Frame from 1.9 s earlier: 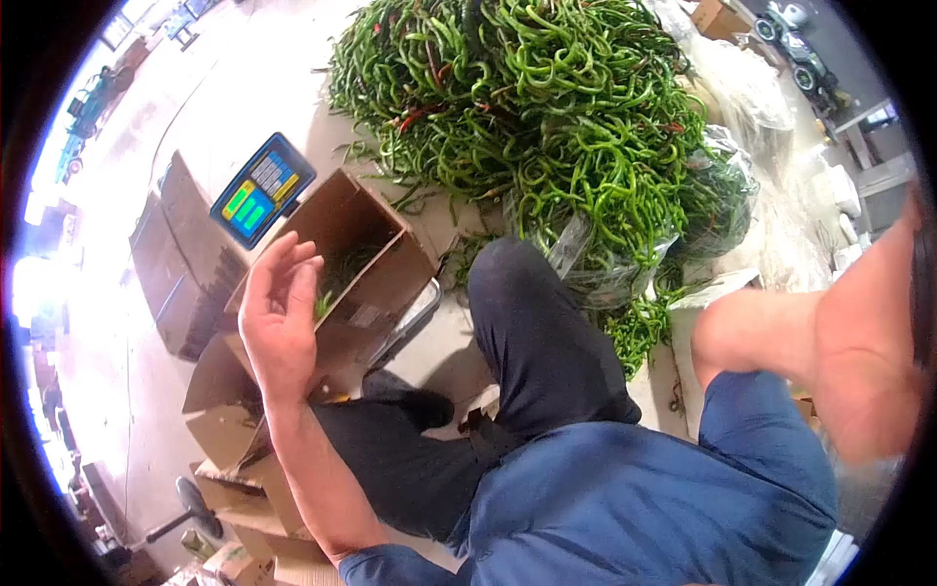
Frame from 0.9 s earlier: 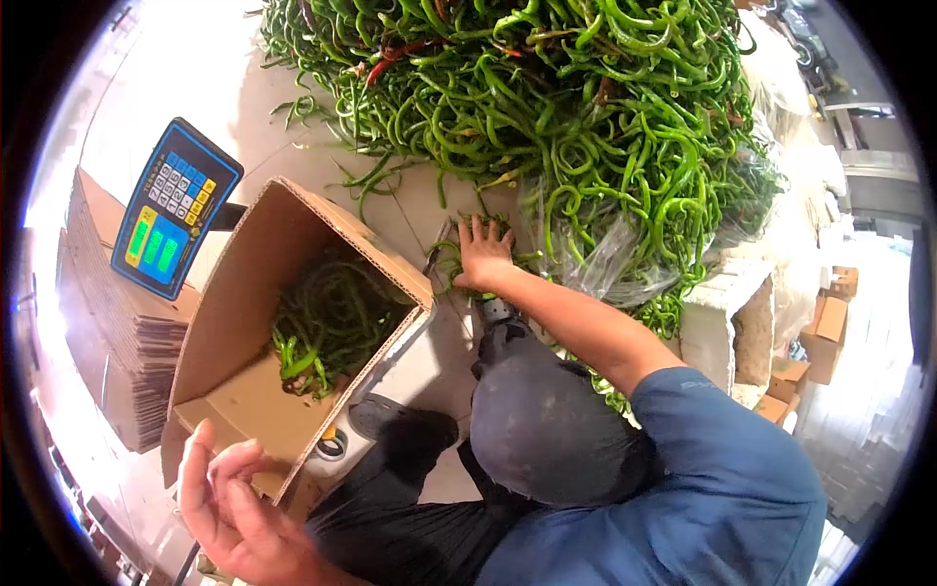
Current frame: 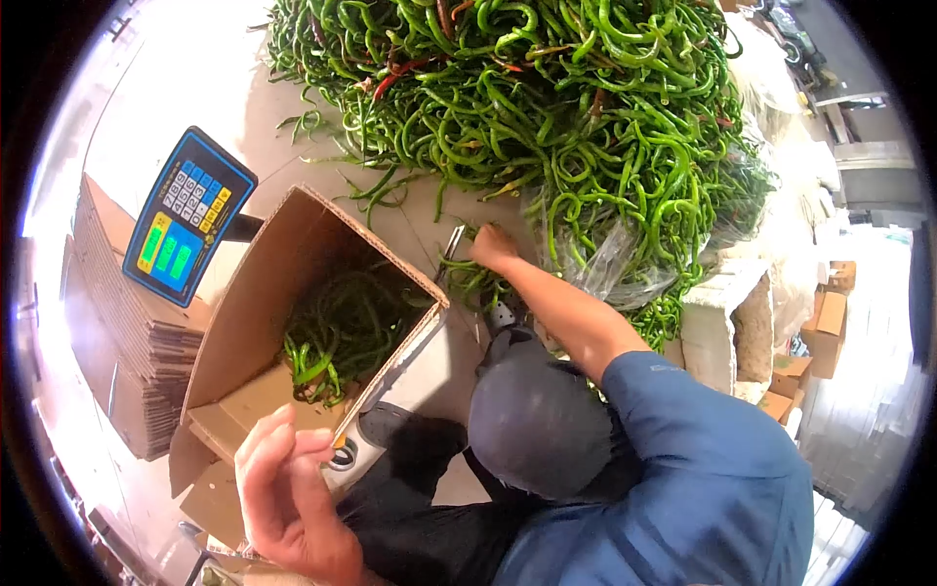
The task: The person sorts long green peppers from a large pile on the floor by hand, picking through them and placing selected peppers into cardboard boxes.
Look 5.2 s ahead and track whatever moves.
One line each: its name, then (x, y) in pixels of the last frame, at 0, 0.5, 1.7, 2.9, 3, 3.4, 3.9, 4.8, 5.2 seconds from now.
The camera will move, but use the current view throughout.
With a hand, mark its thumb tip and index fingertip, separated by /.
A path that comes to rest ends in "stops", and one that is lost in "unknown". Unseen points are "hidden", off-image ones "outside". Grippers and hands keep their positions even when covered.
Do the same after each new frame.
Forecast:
bunch of long green peppers: (476, 271) (549, 254) (382, 287) (538, 313) (550, 332) (504, 348) (554, 315) (675, 266) (607, 291)
left hand: (296, 461)/(279, 423) (360, 418)/(359, 391) (404, 439)/(346, 426) (440, 320)/(404, 291) (448, 339)/(409, 305) (404, 332)/(369, 292) (447, 310)/(363, 232) (546, 340)/(499, 266) (490, 333)/(432, 273)
right hand: (473, 255)/(483, 241) (564, 214)/(568, 196) (432, 150)/(435, 146) (448, 164)/(443, 189) (451, 166)/(447, 186) (440, 189)/(437, 202) (487, 136)/(467, 160) (576, 88)/(507, 118) (537, 109)/(486, 145)

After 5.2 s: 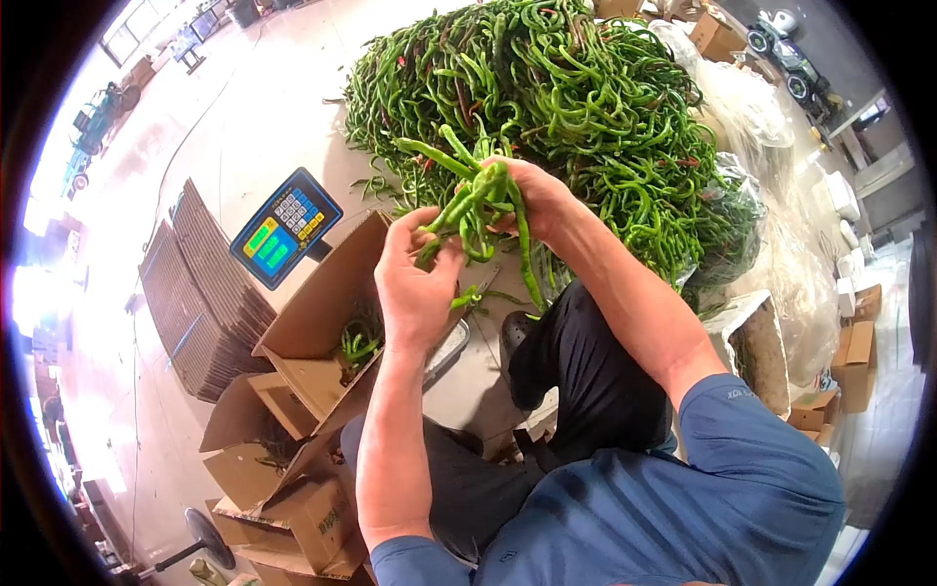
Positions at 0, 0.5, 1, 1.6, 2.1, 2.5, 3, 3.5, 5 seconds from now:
bunch of long green peppers: (474, 198) (459, 209) (449, 216) (477, 192) (509, 164) (518, 140) (553, 172) (430, 184) (331, 234)
pair of curved green peppers: hidden hidden hidden (380, 270) (409, 291) (664, 216) hidden hidden hidden
left hand: (456, 241)/(434, 216) (453, 231)/(425, 219) (445, 222)/(444, 225) (320, 233)/(348, 244) (352, 244)/(381, 240) (633, 130)/(679, 141) (771, 291)/(773, 282) (474, 248)/(445, 227) (285, 326)/(269, 312)
right hand: (483, 162)/(464, 179) (466, 178)/(455, 188) (453, 186)/(441, 196) (480, 155)/(466, 172) (523, 123)/(498, 133) (543, 128)/(525, 132) (575, 136)/(549, 141) (431, 151)/(419, 169) (338, 190)/(319, 210)

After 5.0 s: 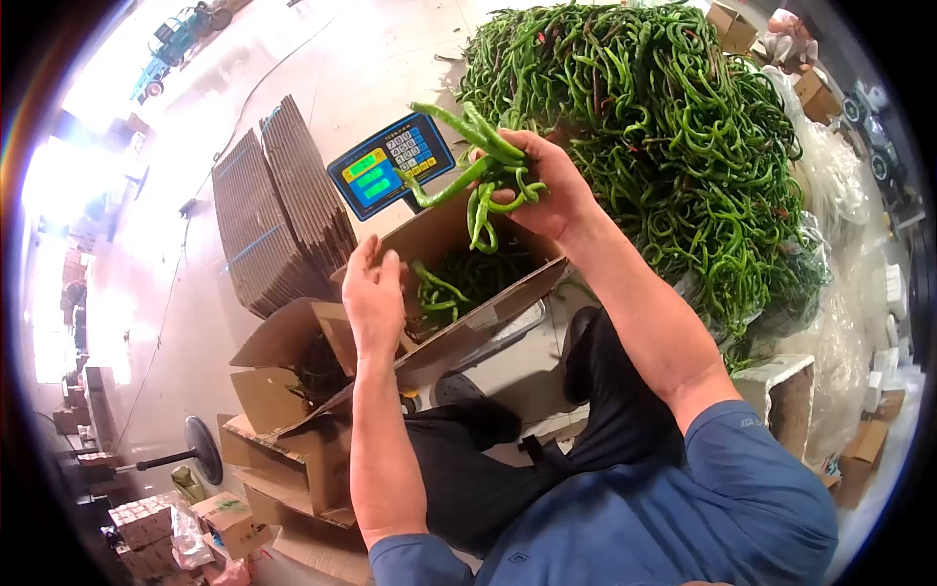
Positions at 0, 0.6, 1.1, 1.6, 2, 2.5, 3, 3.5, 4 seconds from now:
bunch of long green peppers: (485, 173) (441, 193) (446, 190) (454, 187) (470, 185) (477, 185) (493, 185) (498, 197) (513, 191)
left hand: (392, 254)/(374, 237) (457, 217)/(432, 207) (500, 263)/(417, 207) (496, 228)/(451, 188) (446, 199)/(472, 183) (489, 216)/(469, 182) (489, 215)/(479, 181) (509, 213)/(486, 187) (507, 222)/(505, 199)
right hand: (503, 133)/(480, 146) (447, 212)/(435, 206) (440, 212)/(452, 201) (458, 220)/(449, 208) (473, 226)/(466, 195) (505, 205)/(510, 176) (531, 180)/(523, 185) (543, 184)/(532, 185) (536, 211)/(538, 232)

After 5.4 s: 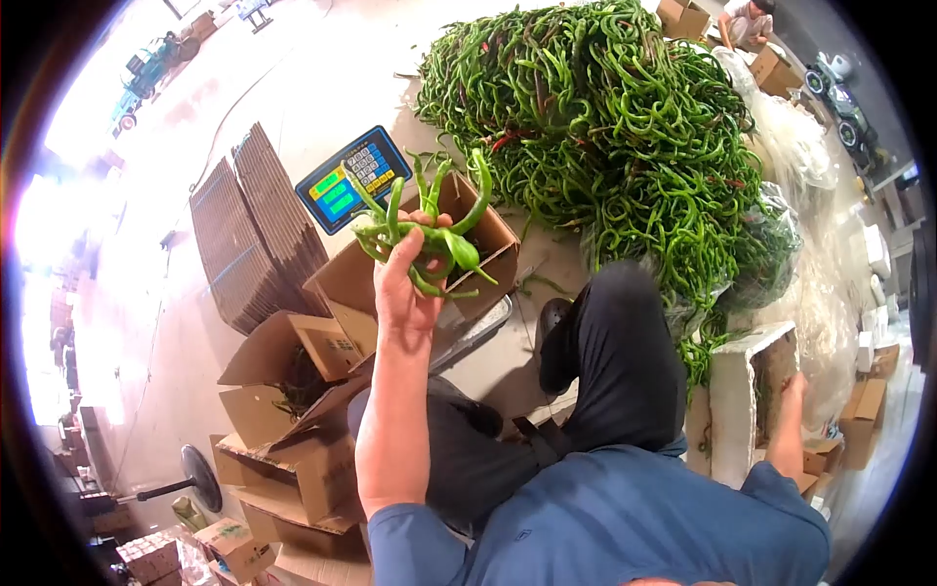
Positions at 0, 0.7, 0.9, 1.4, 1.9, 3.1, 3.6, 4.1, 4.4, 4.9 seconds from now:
bunch of long green peppers: (425, 234) (418, 246) (417, 243) (384, 234) (397, 237) (400, 258) (399, 290) stops
single long green pepper: hidden hidden hidden (405, 179) (446, 150) (767, 357) (797, 365) hidden hidden hidden
left hand: (414, 234)/(405, 220) (392, 243)/(404, 226) (401, 244)/(405, 223) (388, 242)/(396, 213) (374, 244)/(383, 225) (365, 244)/(384, 240) (337, 265)/(348, 267) (417, 218)/(404, 207) (453, 219)/(445, 207) (499, 215)/(497, 208)
right hand: (797, 370)/(795, 371) (655, 242)/(652, 240) (513, 231)/(506, 223) (425, 231)/(413, 225) (508, 159)/(493, 148) (776, 351)/(771, 353) (805, 383)/(801, 383) (699, 299)/(733, 265) (661, 264)/(706, 238) (669, 260)/(702, 228)

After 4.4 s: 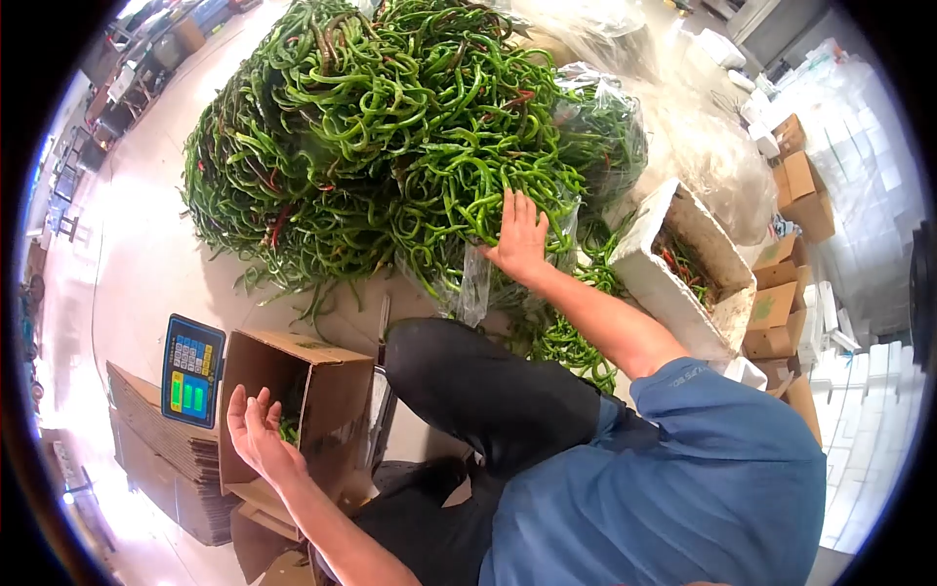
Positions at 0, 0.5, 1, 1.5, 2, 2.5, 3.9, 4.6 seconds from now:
bunch of long green peppers: hidden (492, 205) (499, 198) (491, 190) (493, 172) (513, 143) (141, 423) (187, 426)
left hand: (247, 399)/(239, 387) (272, 370)/(270, 358) (287, 370)/(289, 360) (289, 368)/(290, 356) (293, 372)/(294, 362) (289, 373)/(291, 362) (182, 497)/(182, 479) (177, 502)/(181, 474)
right hand: (483, 247)/(512, 189) (489, 237)/(500, 183) (503, 222)/(510, 184) (503, 208)/(504, 169) (510, 195)/(521, 170) (528, 130)/(533, 116) (114, 419)/(115, 408) (183, 431)/(171, 415)

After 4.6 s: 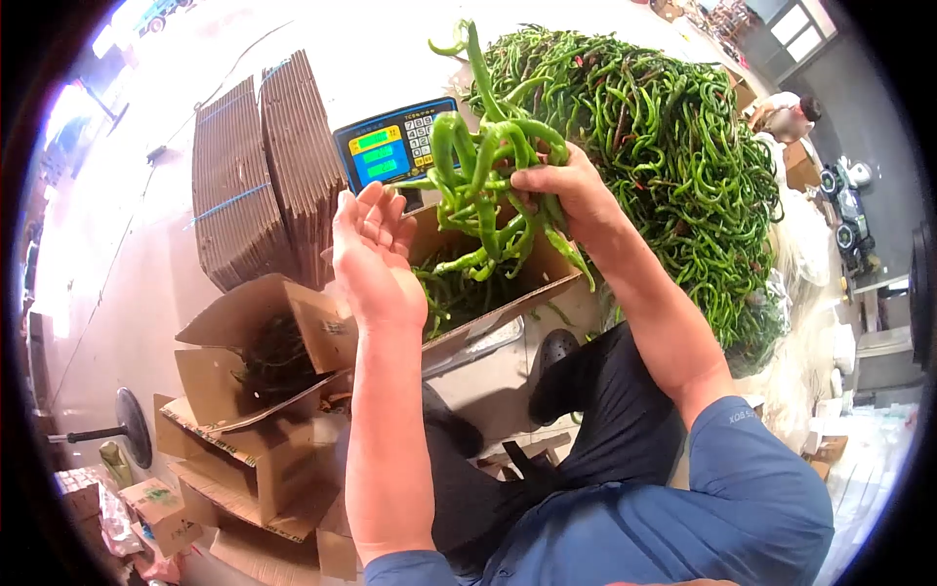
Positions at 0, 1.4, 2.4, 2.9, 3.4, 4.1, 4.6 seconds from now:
bunch of long green peppers: (490, 176) (501, 195) (431, 252) (431, 252) (423, 290) stops
left hand: (341, 197)/(373, 188) (502, 239)/(453, 223) (423, 243)/(435, 232) (413, 258)/(442, 233) (374, 280)/(368, 277) (288, 286)/(294, 256) (312, 277)/(310, 261)
right hand: (521, 178)/(503, 152) (508, 209)/(485, 174) (485, 269)/(458, 236) (475, 287)/(462, 250) (567, 186)/(568, 171) (566, 212)/(562, 198) (498, 287)/(481, 244)

